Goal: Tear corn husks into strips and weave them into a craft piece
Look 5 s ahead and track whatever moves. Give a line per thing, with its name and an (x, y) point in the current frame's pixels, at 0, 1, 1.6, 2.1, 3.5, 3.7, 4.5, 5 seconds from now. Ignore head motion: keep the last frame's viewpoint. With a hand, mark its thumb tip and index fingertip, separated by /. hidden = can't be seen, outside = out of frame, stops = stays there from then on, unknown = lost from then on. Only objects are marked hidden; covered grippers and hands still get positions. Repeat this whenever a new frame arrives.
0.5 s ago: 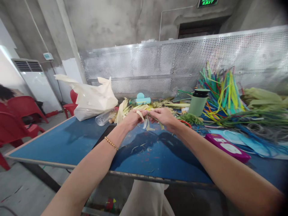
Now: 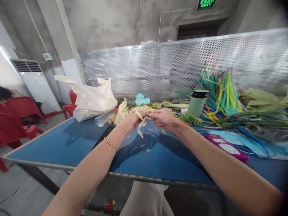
woven corn husk strips: (145, 118) (146, 119) (150, 119) (149, 121) (150, 122) (150, 121) (147, 120) (146, 117)
left hand: (150, 111)/(149, 114) (153, 116)/(146, 119) (156, 123)/(150, 125) (156, 128)/(153, 125) (156, 128)/(153, 126) (154, 121)/(151, 122) (153, 118)/(147, 122) (150, 116)/(146, 119)
right hand: (147, 115)/(150, 118) (150, 112)/(147, 112) (150, 113)/(150, 114) (148, 116)/(147, 118) (149, 115)/(148, 117) (150, 112)/(148, 118) (149, 117)/(156, 121) (152, 111)/(153, 113)

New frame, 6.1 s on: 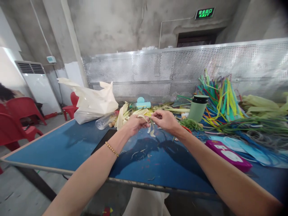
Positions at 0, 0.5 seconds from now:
left hand: (151, 121)/(149, 120) (148, 116)/(145, 115)

